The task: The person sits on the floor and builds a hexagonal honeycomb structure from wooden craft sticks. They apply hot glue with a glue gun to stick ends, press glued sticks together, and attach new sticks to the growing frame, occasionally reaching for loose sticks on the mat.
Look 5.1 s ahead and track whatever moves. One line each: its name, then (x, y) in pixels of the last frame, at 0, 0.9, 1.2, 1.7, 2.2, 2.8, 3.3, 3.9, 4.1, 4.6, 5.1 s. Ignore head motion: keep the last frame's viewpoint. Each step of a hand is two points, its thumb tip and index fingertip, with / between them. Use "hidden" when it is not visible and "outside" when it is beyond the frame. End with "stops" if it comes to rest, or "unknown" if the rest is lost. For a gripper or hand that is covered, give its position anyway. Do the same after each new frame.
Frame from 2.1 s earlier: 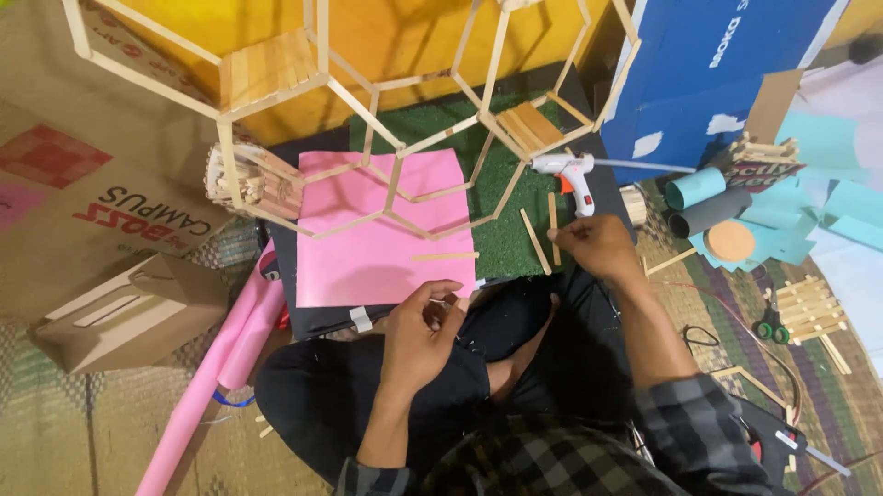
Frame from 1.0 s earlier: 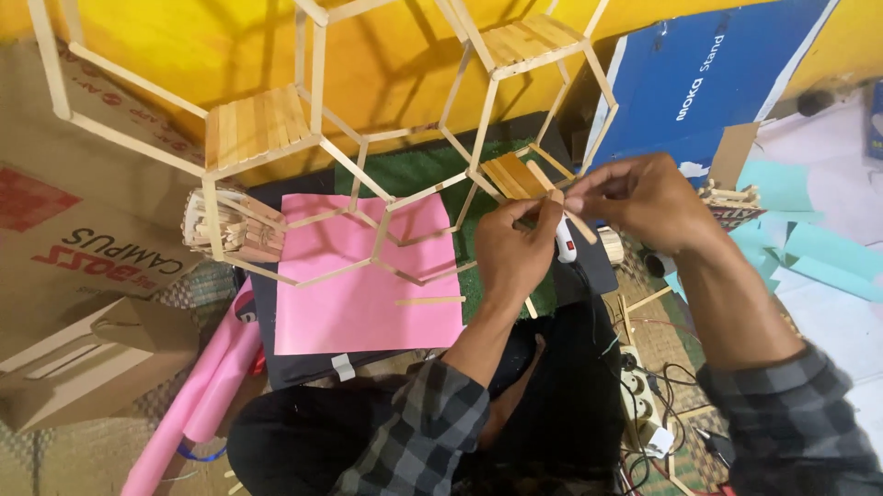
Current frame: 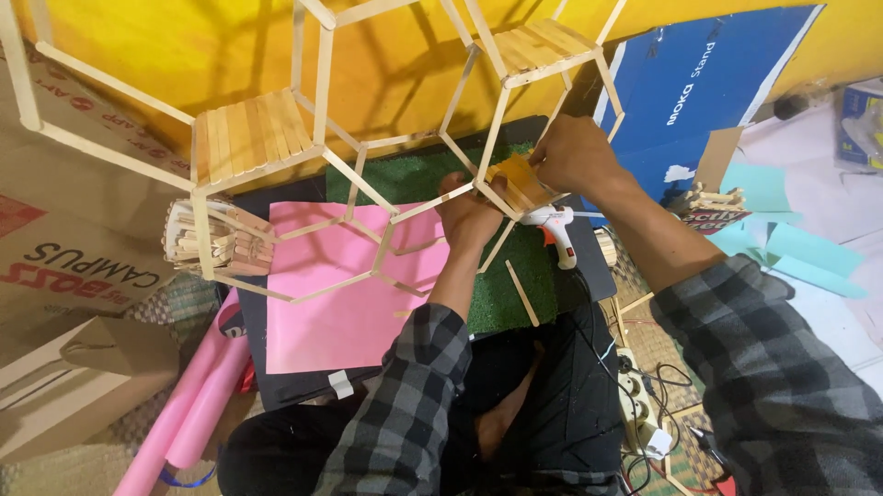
left hand: (504, 182)/(464, 178) (474, 184)/(473, 173) (490, 182)/(478, 180) (490, 179)/(476, 176) (472, 179)/(471, 170) (484, 176)/(473, 173) (470, 208)/(458, 188) (447, 369)/(440, 343) (437, 381)/(432, 356) (378, 381)/(372, 355) (211, 442)/(190, 437)
right hand: (547, 164)/(534, 161) (543, 166)/(533, 160) (545, 167)/(516, 153) (548, 170)/(520, 129) (547, 172)/(515, 128) (576, 194)/(548, 184) (713, 275)/(732, 285) (599, 130)/(577, 112) (577, 138)/(553, 124) (637, 93)/(633, 94) (738, 316)/(740, 306)

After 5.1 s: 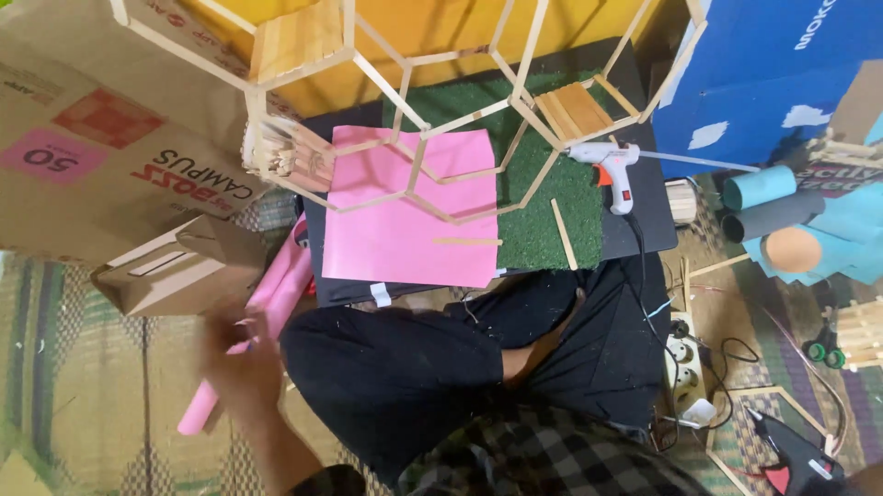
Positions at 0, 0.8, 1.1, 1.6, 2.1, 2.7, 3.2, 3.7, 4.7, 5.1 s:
wooden craft stick: (466, 242) (452, 243) (456, 263) (472, 287) (472, 296) (468, 295) (465, 296) (460, 297) (422, 256) (419, 257)
white hot glue gun: (608, 158) (594, 151) (604, 165) (583, 291) (559, 283) (555, 281) (548, 283) (547, 289) (521, 323) (523, 320)
left hand: (256, 310)/(241, 303) (444, 251)/(446, 243) (452, 272)/(457, 260) (471, 296)/(473, 284) (472, 306)/(473, 294) (468, 303)/(469, 293) (466, 304)/(467, 295) (460, 302)/(464, 294) (423, 266)/(421, 258) (421, 265)/(418, 258)
right hand: (812, 277)/(816, 265) (592, 182)/(617, 172) (619, 189)/(627, 188) (559, 328)/(553, 286) (531, 288)/(528, 318) (532, 290)/(530, 322) (522, 294)/(527, 319) (520, 304)/(534, 320) (506, 341)/(505, 330) (507, 340)/(508, 333)

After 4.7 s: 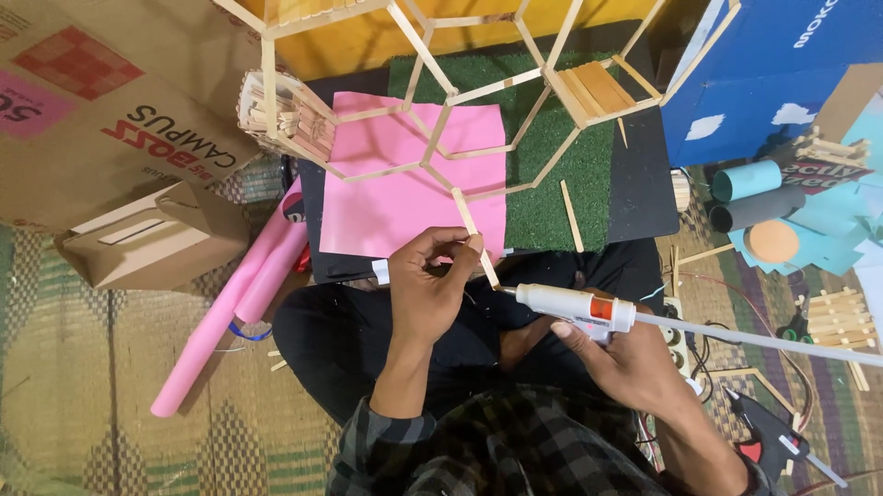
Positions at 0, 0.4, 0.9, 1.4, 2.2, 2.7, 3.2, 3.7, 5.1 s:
wooden craft stick: (476, 238) (473, 239) (472, 242) (469, 243) (365, 254) (564, 269) (750, 160) (679, 91) (635, 83)
white hot glue gun: (582, 310) (582, 307) (577, 309) (569, 313) (703, 173) (639, 142) (631, 149) stops
left hand: (479, 248)/(476, 239) (478, 246)/(474, 240) (475, 248)/(470, 241) (471, 251)/(467, 242) (368, 266)/(358, 253) (568, 273)/(563, 273) (761, 167)/(757, 157) (611, 181)/(615, 159) (557, 68)/(553, 76)
right hand: (559, 329)/(555, 319) (558, 328)/(556, 322) (551, 328)/(554, 321) (547, 335)/(551, 326) (728, 161)/(696, 191) (650, 141)/(652, 194) (766, 168)/(737, 190) (702, 100)/(701, 94) (642, 76)/(638, 73)

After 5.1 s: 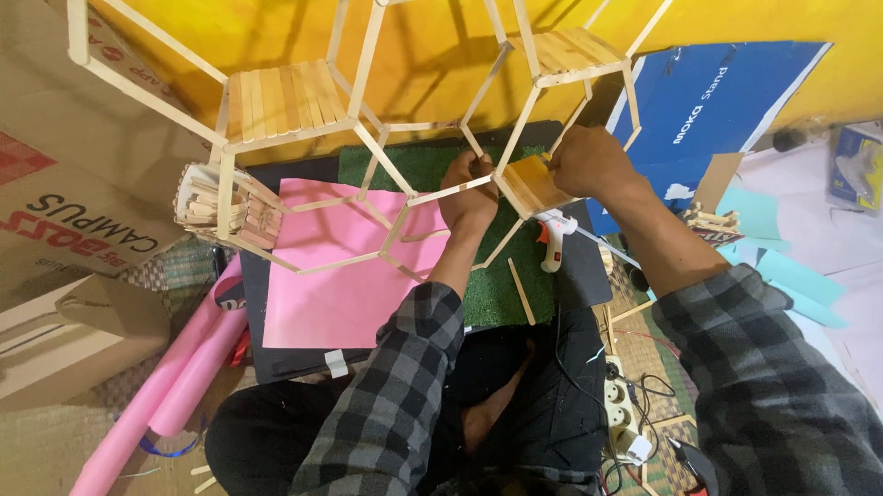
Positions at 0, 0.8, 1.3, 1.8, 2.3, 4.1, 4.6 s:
left hand: (487, 158)/(484, 163) (487, 161)/(491, 163) (486, 162)/(490, 161) (483, 161)/(488, 161) (485, 163)/(485, 163) (172, 192)/(176, 189) (170, 205)/(177, 201)
right hand: (561, 168)/(557, 164) (551, 159)/(558, 155) (552, 165)/(551, 160) (572, 178)/(571, 178) (578, 207)/(579, 197) unknown

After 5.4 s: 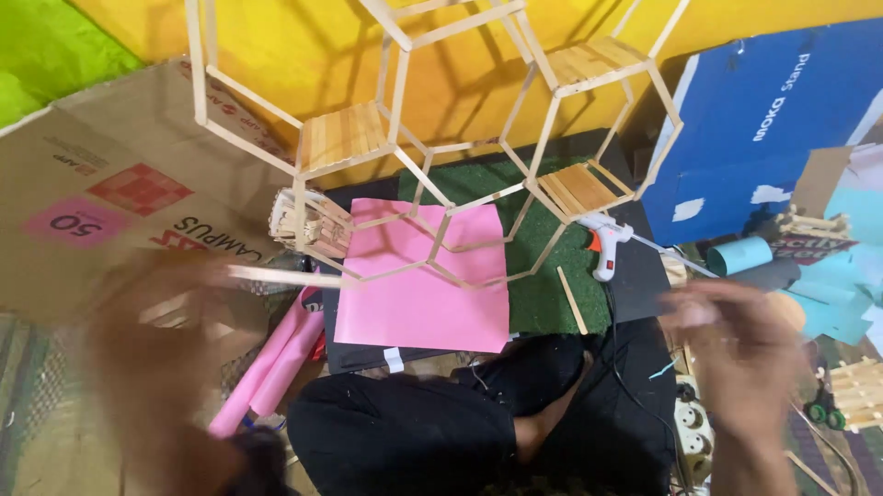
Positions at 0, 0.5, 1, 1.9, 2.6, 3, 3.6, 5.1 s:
wooden craft stick: (283, 277) (548, 318) (585, 254) (556, 294) (483, 284) (470, 270) (507, 271) (527, 316)
white hot glue gun: (607, 233) (607, 233) (607, 233) (732, 279) (635, 312) (624, 310) (634, 295) (603, 315)
left hand: (224, 307)/(219, 275) (540, 295)/(530, 265) (588, 241)/(585, 242) (557, 286)/(553, 283) (482, 274)/(481, 262) (466, 261)/(471, 251) (507, 255)/(508, 245) (536, 304)/(535, 289)
right hand: (682, 309)/(697, 288) (546, 341)/(548, 366) (635, 262)/(653, 255) (706, 326)/(712, 293) (598, 324)/(588, 304) (593, 322)/(583, 307) (603, 298)/(593, 300) (583, 320)/(567, 329)

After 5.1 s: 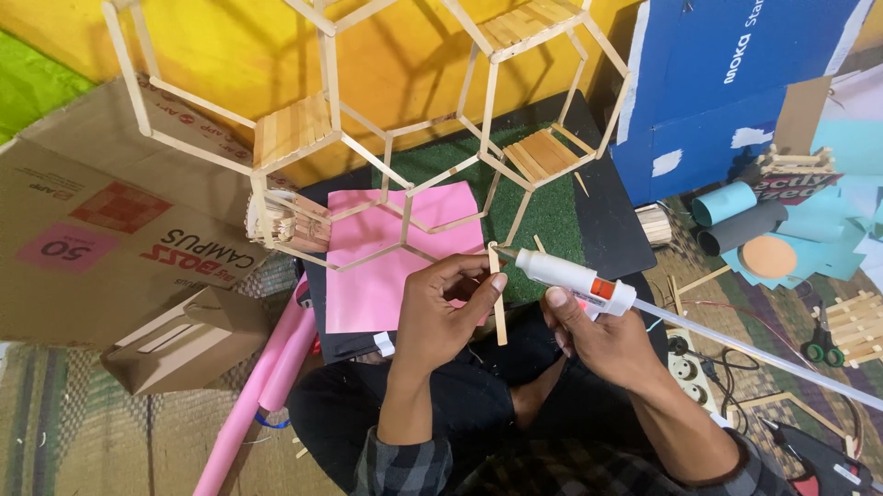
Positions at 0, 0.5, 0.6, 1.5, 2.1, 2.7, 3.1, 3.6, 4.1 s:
wooden craft stick: (497, 293) (495, 295) (496, 297) (455, 251) (453, 251) (451, 252) (409, 260) (411, 298) (505, 322)
white hot glue gun: (579, 284) (575, 285) (576, 283) (569, 328) (560, 329) (556, 327) (627, 269) (629, 187) (587, 176)
left hand: (504, 281)/(503, 266) (502, 283)/(500, 270) (502, 286)/(500, 273) (452, 241)/(447, 231) (449, 239)/(444, 229) (446, 243)/(442, 230) (401, 254)/(398, 244) (405, 288)/(402, 279) (506, 309)/(501, 300)
right hand: (559, 292)/(545, 301) (548, 293)/(545, 313) (548, 291)/(545, 315) (539, 341)/(544, 349) (532, 343)/(544, 354) (530, 343)/(538, 353) (611, 262)/(591, 301) (642, 176)/(617, 202) (595, 153)/(579, 173)

